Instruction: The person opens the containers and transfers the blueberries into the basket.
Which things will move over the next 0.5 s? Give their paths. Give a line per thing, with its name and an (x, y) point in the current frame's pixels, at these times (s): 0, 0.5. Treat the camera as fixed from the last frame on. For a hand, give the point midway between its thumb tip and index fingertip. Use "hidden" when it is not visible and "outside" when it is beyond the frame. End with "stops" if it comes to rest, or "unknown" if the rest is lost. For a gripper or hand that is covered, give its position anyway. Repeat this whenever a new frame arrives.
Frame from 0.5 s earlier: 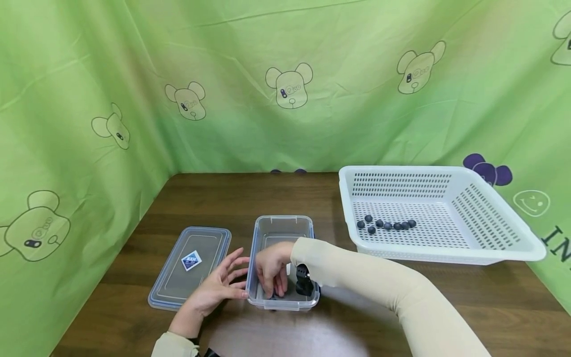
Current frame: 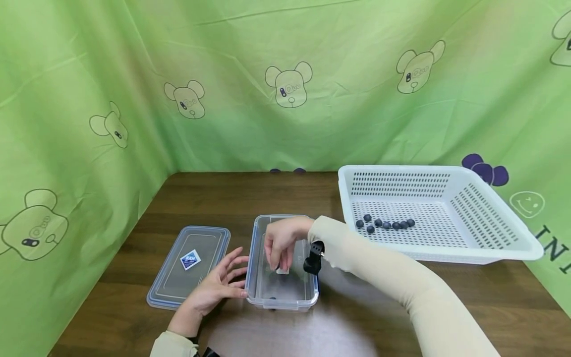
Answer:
dark blueberry: (277, 267) (301, 229)
right hand: (289, 267) (313, 228)

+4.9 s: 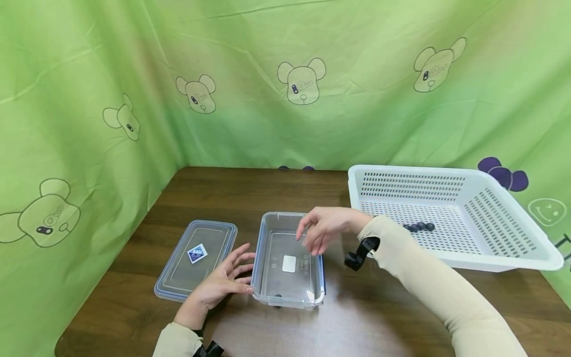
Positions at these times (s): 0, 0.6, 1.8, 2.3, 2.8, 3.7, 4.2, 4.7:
dark blueberry: (277, 296) (277, 296) (277, 294) (283, 268) (303, 234) (388, 195) (429, 206) (440, 222)
right hand: (317, 243) (298, 287) (295, 296) (297, 268) (318, 234) (403, 194) (447, 204) (455, 222)

